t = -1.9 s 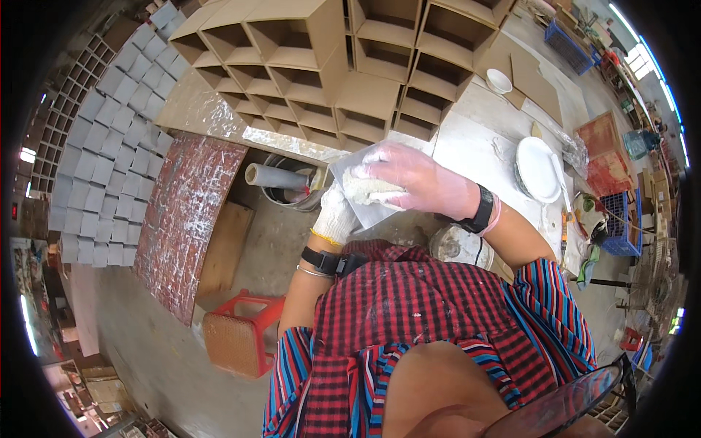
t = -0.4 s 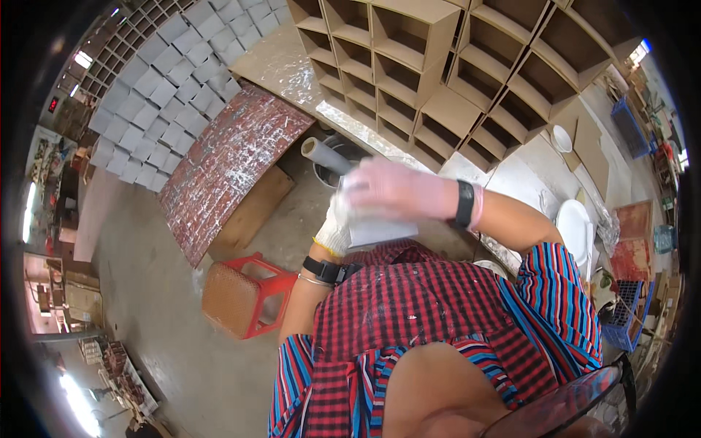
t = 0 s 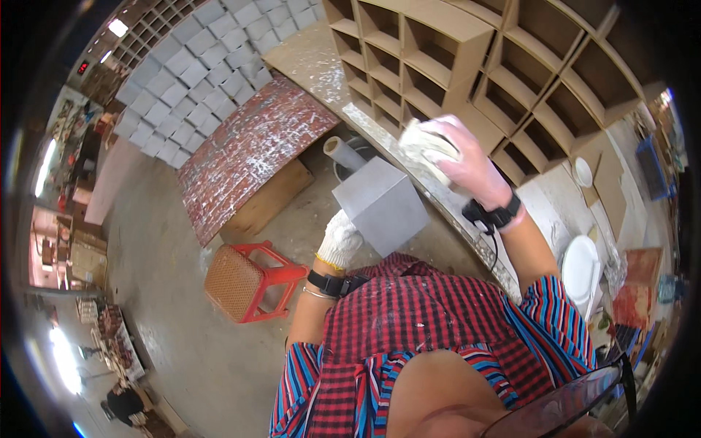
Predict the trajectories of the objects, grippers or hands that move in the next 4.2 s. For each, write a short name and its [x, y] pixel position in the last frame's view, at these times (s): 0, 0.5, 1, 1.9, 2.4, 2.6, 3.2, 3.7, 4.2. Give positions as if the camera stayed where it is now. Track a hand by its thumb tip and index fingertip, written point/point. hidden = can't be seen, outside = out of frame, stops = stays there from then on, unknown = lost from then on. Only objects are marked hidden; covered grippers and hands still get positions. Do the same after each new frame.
white painted box: [380, 206] [328, 206] [325, 216] [250, 171] [244, 153] [224, 134] [235, 117] [228, 108] [144, 113]
paint-soaked white rag: [425, 148] [408, 167] [305, 200] [234, 189] [227, 85] [209, 108] [190, 84] [239, 47] [282, 102]
left hand: [364, 220]/[370, 202] [297, 219]/[308, 199] [283, 193]/[318, 179] [237, 181]/[253, 164] [242, 165]/[247, 155] [229, 138]/[242, 131] [221, 116]/[229, 102] [210, 105]/[224, 101] [125, 114]/[135, 109]
right hand: [437, 158]/[424, 129] [417, 178]/[410, 153] [322, 204]/[308, 199] [247, 189]/[233, 185] [235, 86]/[223, 78] [225, 110]/[204, 104] [198, 85]/[185, 82] [243, 49]/[241, 41] [286, 101]/[283, 92]

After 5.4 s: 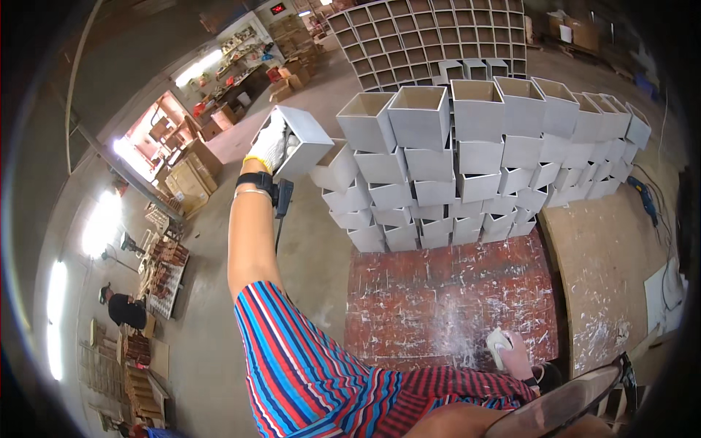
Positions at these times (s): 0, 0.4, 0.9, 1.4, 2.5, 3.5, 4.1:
white painted box: [299, 143] [319, 135] [323, 141] [326, 139] [318, 139] hidden hidden
paint-soaked white rag: [497, 346] [492, 346] [484, 344] [485, 343] [485, 345] [507, 429] outside
left hand: [276, 110]/[295, 117] [309, 122]/[305, 112] [321, 104]/[326, 117] [326, 107]/[325, 120] [319, 119]/[321, 113] [565, 362]/[586, 354] unknown
right hand: [499, 347]/[506, 333] [492, 349]/[499, 336] [484, 346]/[491, 334] [485, 345]/[491, 333] [485, 347]/[493, 335] [502, 434]/[516, 427] outside

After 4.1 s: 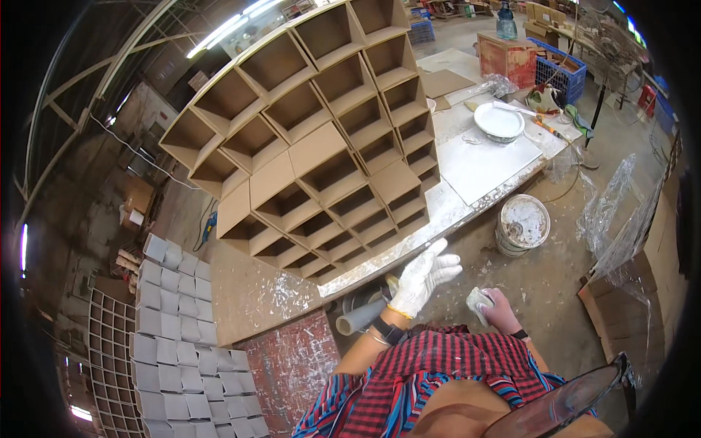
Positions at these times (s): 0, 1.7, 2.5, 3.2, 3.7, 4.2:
paint-soaked white rag: [479, 303] [501, 144] [508, 149] [472, 182] [474, 176] [466, 174]
brown fiberboard box: [399, 189] [424, 215] [467, 195] stops
left hand: [426, 253]/[443, 242] [430, 237]/[421, 228] [453, 199]/[454, 197] [453, 203]/[448, 200] [457, 197]/[451, 195] [460, 194]/[454, 192]
right hand: [481, 307]/[482, 293] [505, 151]/[498, 144] [508, 141]/[504, 140] [485, 184]/[476, 182] [479, 179]/[472, 176] [474, 177]/[462, 171]

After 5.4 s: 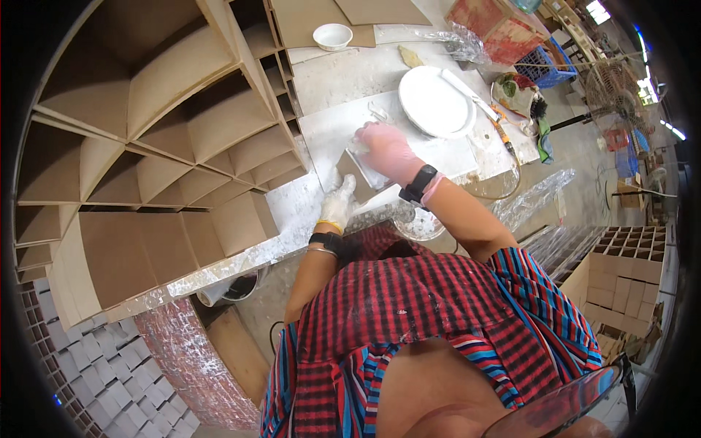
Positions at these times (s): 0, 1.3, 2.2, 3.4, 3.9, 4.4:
paint-soaked white rag: [363, 145] [417, 178] [409, 150] [383, 165] [392, 134] [396, 131]
brown fiberboard box: [365, 168] [369, 168] [370, 167] [372, 166] [375, 166] [380, 166]
right hand: [365, 153]/[360, 141] [419, 177]/[416, 162] [412, 157]/[406, 142] [394, 175]/[383, 168] [400, 142]/[398, 139] [402, 135]/[398, 131]

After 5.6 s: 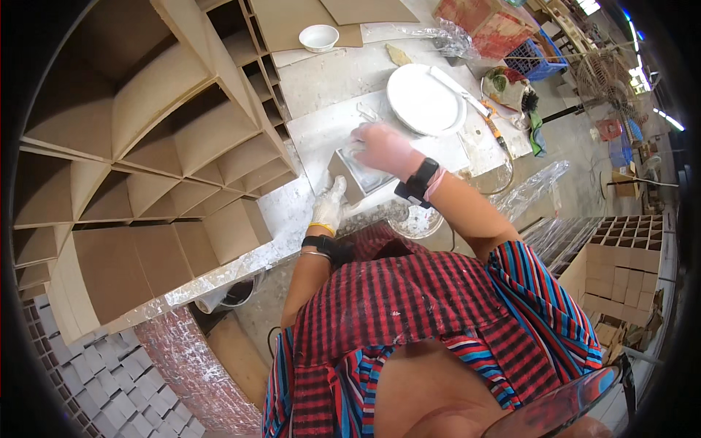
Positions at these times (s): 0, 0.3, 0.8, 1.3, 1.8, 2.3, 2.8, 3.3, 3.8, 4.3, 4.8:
paint-soaked white rag: [357, 143] [343, 147] [369, 171] [378, 124] [382, 130] [393, 154] [402, 176] [377, 203] [377, 198] [358, 141] [386, 142]
brown fiberboard box: [360, 170] [357, 171] [360, 166] [368, 166] [368, 166] [365, 166] [371, 179] [367, 180] [355, 178] [346, 175] [350, 173]
left hand: [340, 177]/[336, 168] [340, 177]/[335, 168] [342, 177]/[338, 166] [344, 176]/[337, 166] [345, 175]/[337, 166] [345, 174]/[338, 164] [353, 189]/[338, 169] [345, 192]/[333, 172] [333, 188]/[327, 175] [320, 188]/[318, 180] [329, 183]/[330, 176]
right hand: [358, 153]/[352, 139] [348, 154]/[343, 142] [374, 175]/[366, 167] [382, 132]/[381, 127] [387, 134]/[388, 131] [404, 162]/[405, 158] [412, 186]/[403, 181] [383, 212]/[376, 208] [385, 202]/[371, 194] [363, 156]/[348, 143] [389, 150]/[375, 134]

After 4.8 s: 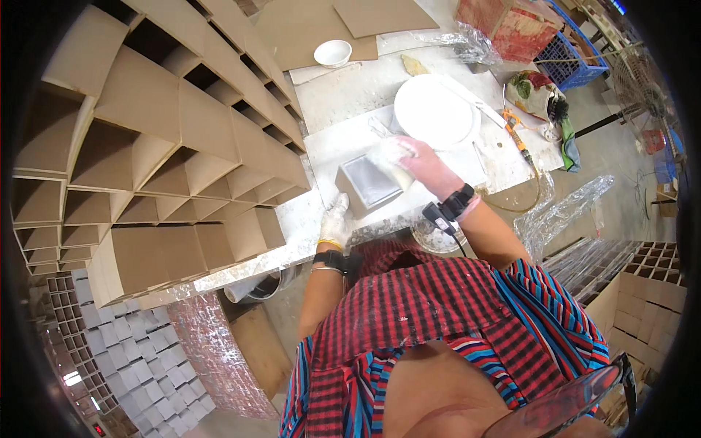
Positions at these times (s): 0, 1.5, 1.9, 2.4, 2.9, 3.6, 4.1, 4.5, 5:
paint-soaked white rag: [392, 157] [379, 180] [360, 203] [337, 174] [340, 157] [370, 138] [392, 154] [374, 191] [354, 136]
left hand: [344, 193]/[349, 186] [373, 206]/[347, 173] [361, 213]/[357, 195] [369, 201]/[349, 188] [370, 192]/[348, 185] [363, 192]/[342, 183] [357, 197]/[337, 186] [356, 198]/[337, 192] [356, 197]/[332, 183]
right hand: [394, 164]/[382, 148] [389, 190]/[377, 176] [374, 210]/[357, 202] [348, 179]/[338, 171] [349, 160]/[339, 155] [375, 143]/[363, 133] [398, 159]/[388, 141] [392, 197]/[377, 192] [362, 141]/[350, 135]

